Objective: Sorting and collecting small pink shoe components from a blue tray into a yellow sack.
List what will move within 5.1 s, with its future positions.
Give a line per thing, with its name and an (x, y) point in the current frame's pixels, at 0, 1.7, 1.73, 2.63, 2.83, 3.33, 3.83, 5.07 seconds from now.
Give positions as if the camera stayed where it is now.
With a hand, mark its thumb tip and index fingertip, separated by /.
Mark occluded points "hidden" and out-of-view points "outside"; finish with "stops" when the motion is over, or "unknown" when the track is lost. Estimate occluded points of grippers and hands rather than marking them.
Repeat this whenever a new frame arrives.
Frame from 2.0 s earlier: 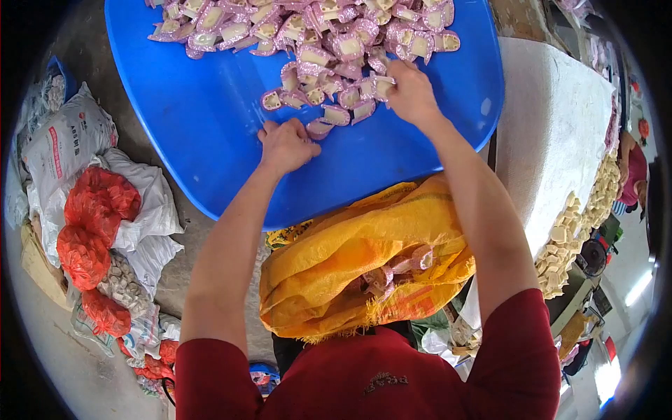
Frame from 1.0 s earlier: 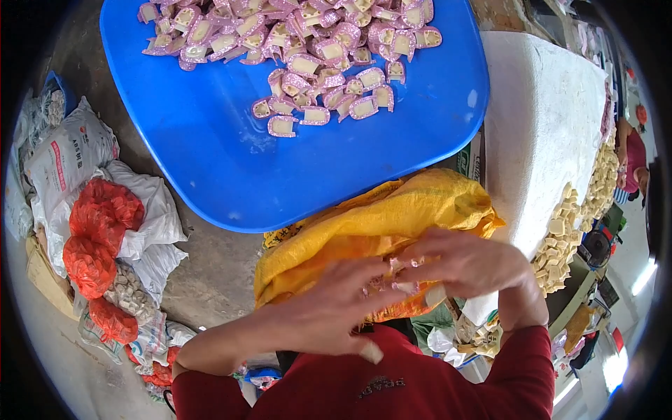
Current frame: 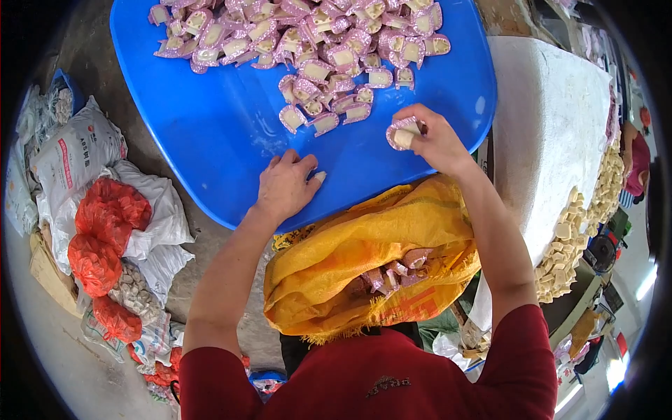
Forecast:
bunch of pink shoe components: hidden hidden hidden (297, 111) (287, 137) hidden hidden hidden
bunch of pink shoe components: hidden hidden hidden (346, 105) (372, 117) hidden hidden hidden
bunch of pink shoe components: hidden hidden hidden hidden (303, 97) (303, 97) (322, 101) hidden
bunch of pink shoe components: hidden hidden hidden hidden (337, 102) (337, 102) (352, 114) hidden
left hand: (311, 171)/(311, 164) (297, 158)/(299, 146) (297, 164)/(299, 152) (304, 117)/(289, 105) (295, 143)/(284, 134) (347, 270)/(362, 235) (335, 127)/(315, 102) (339, 121)/(334, 91)
right hand: (402, 140)/(397, 123) (400, 138)/(392, 128) (406, 151)/(395, 138) (348, 119)/(348, 98) (368, 121)/(370, 108) (423, 268)/(397, 242) (363, 123)/(344, 102) (375, 103)/(373, 79)

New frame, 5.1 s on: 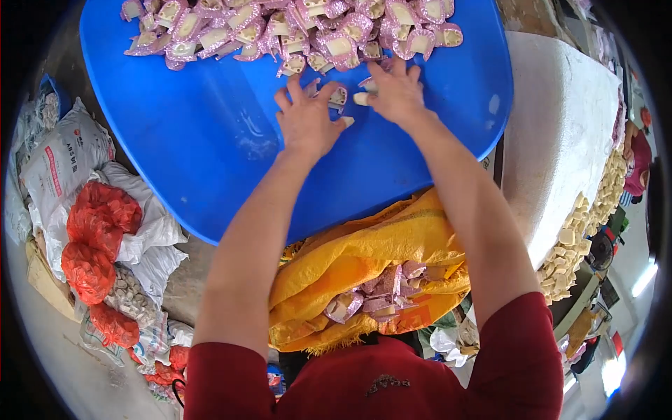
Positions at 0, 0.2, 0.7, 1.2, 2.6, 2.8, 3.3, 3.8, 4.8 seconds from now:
bunch of pink shoe components: (333, 97) (334, 112) (370, 340) hidden hidden hidden hidden hidden hidden
bunch of pink shoe components: (371, 84) (368, 105) (408, 270) hidden hidden hidden hidden hidden hidden
bunch of pink shoe components: hidden hidden hidden hidden (278, 128) (278, 128) (293, 140) (346, 317) hidden
bunch of pink shoe components: hidden hidden hidden hidden (414, 81) (414, 81) (394, 81) (436, 288) hidden
left hand: (335, 120)/(329, 86) (333, 125)/(329, 101) (351, 346)/(381, 323) (331, 83)/(332, 34) (369, 349)/(388, 329) (364, 324)/(383, 304) (296, 152)/(293, 128) (337, 335)/(358, 316) (323, 145)/(318, 114)
right hand: (374, 98)/(373, 72) (368, 118)/(367, 94) (435, 313)/(413, 291) (413, 54)/(422, 9) (420, 317)/(401, 300) (428, 302)/(410, 276) (383, 114)/(380, 93) (422, 306)/(398, 264) (392, 108)/(387, 90)

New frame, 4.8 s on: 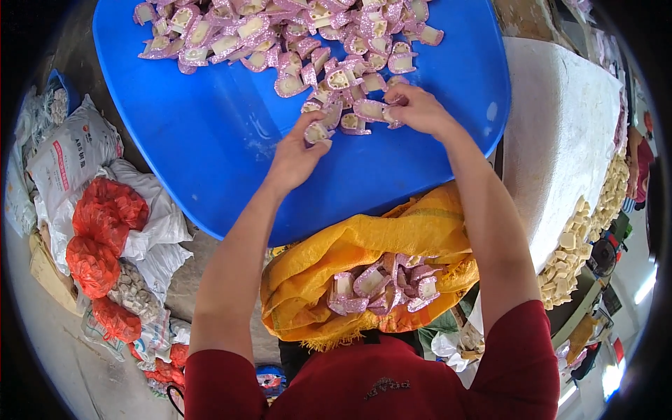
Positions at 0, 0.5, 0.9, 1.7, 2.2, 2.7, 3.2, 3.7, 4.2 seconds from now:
yellow woven sack: (370, 271) (370, 271) (370, 271) (394, 271) (372, 263) (367, 275) stops
bunch of pink shoe components: (317, 132) (283, 170) (305, 185) hidden hidden hidden hidden hidden hidden
bunch of pink shoe components: (394, 111) (419, 129) (402, 96) hidden hidden hidden hidden hidden hidden
bunch of pink shoe components: hidden hidden hidden hidden hidden (327, 126) (325, 105) (281, 179) hidden
bunch of pink shoe components: hidden hidden hidden hidden hidden (367, 128) (363, 108) (421, 163) hidden
left hand: (325, 147)/(321, 117) (290, 172)/(295, 144) (314, 194)/(316, 162) (297, 251)/(321, 229) (330, 336)/(343, 324) (332, 358)/(356, 336) (326, 132)/(339, 98) (287, 191)/(293, 157) (286, 162)/(283, 123)
right hand: (393, 111)/(389, 94) (422, 121)/(404, 115) (406, 101)/(397, 88) (427, 280)/(436, 256) (425, 311)/(427, 297) (445, 313)/(438, 289) (372, 121)/(371, 96) (422, 166)/(412, 157) (400, 149)/(385, 103)

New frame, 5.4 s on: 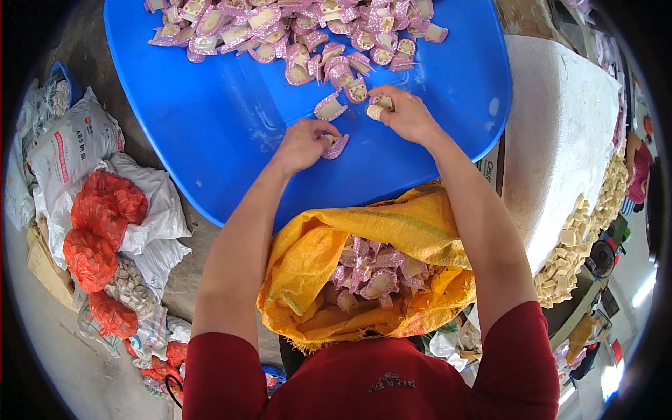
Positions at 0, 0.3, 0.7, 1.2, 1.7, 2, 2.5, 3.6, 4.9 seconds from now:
bunch of pink shoe components: (380, 104) (398, 126) hidden hidden hidden hidden hidden hidden hidden
bunch of pink shoe components: (299, 68) (299, 68) (299, 68) (307, 66) (306, 186) hidden hidden hidden hidden
bunch of pink shoe components: hidden hidden hidden (357, 82) (412, 146) hidden hidden hidden hidden
bunch of pink shoe components: hidden hidden hidden hidden (339, 104) (339, 104) (348, 118) hidden hidden
left hand: (332, 148)/(335, 131) (338, 167)/(338, 147) (356, 297)/(383, 277) (314, 88)/(315, 58) (314, 202)/(318, 175) (372, 318)/(391, 289) (350, 131)/(345, 107) (296, 73)/(275, 44) (317, 130)/(312, 97)
right hand: (381, 113)/(374, 94) (395, 134)/(382, 113) (441, 286)/(415, 248) (358, 97)/(354, 58) (419, 178)/(408, 152) (446, 323)/(422, 312) (347, 96)/(332, 68) (403, 65)/(410, 28) (428, 147)/(418, 105)

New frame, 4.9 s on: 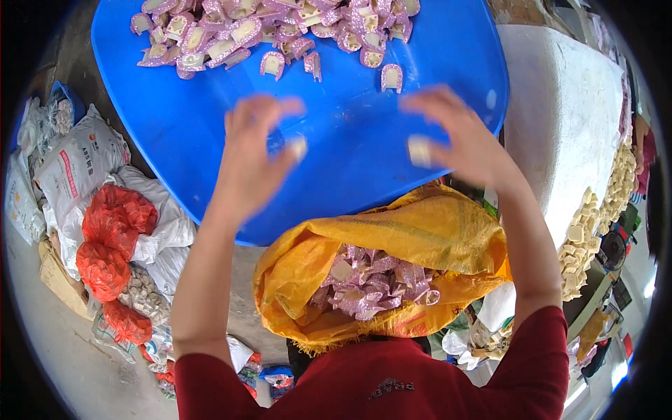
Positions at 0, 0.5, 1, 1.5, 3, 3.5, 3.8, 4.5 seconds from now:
bunch of pink shoe components: hidden (296, 90) (336, 329) (386, 283) hidden hidden hidden hidden
pink shoe component: (392, 78) (375, 82) (416, 265) hidden hidden hidden hidden hidden
bunch of pink shoe components: hidden hidden (293, 72) (293, 72) (294, 115) hidden hidden hidden
bunch of pink shoe components: hidden hidden hidden hidden (382, 96) (426, 281) (426, 281) hidden
bunch of pink shoe components: hidden hidden hidden hidden (313, 82) (313, 82) (311, 81) (344, 313)
bunch of pink shoe components: hidden hidden hidden hidden hidden (358, 72) (356, 72) (415, 289)
left hand: (301, 142)/(293, 109) (308, 93)/(284, 73) (326, 329)/(365, 296) (360, 311)/(386, 290) (299, 130)/(285, 108) (337, 253)/(366, 221) (319, 112)/(315, 69) (343, 328)/(356, 310)
right hand: (417, 151)/(405, 107) (380, 90)/(365, 69) (433, 293)/(405, 280) (380, 76)/(372, 44) (376, 107)/(374, 77) (430, 207)/(402, 166) (351, 97)/(355, 58) (430, 320)/(419, 301)

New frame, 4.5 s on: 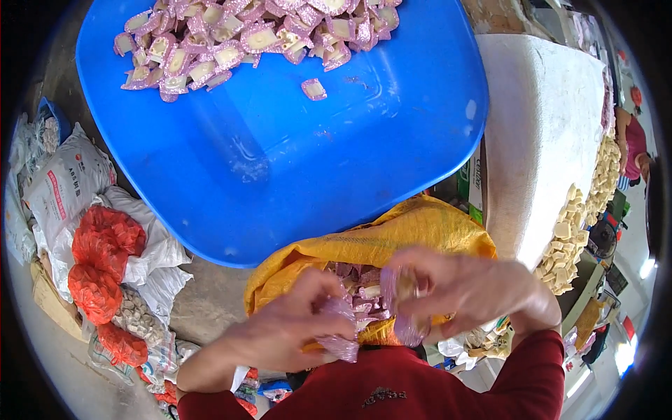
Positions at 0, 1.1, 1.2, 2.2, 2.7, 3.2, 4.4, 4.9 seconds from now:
bunch of pink shoe components: hidden (276, 170) (275, 173) (337, 323) hidden hidden hidden hidden
bunch of pink shoe components: hidden (350, 119) (352, 120) (413, 261) hidden hidden hidden hidden
bunch of pink shoe components: hidden hidden hidden (248, 171) (248, 171) (278, 194) hidden hidden
bunch of pink shoe components: hidden hidden hidden (336, 125) (336, 125) (347, 143) hidden hidden
bunch of pink shoe components: hidden hidden hidden hidden hidden hidden (354, 73) (363, 89)
left hand: (338, 341)/(349, 323) (277, 178)/(275, 152) (281, 183)/(278, 156) (326, 334)/(342, 315) (295, 241)/(298, 210) (287, 176)/(273, 175) (270, 170)/(263, 140) (254, 155)/(241, 130)
right hand: (420, 329)/(409, 312) (358, 130)/(353, 102) (363, 134)/(359, 106) (400, 285)/(382, 247) (398, 282)/(377, 251) (351, 151)/(354, 133) (386, 122)/(369, 83) (370, 102)/(366, 69)

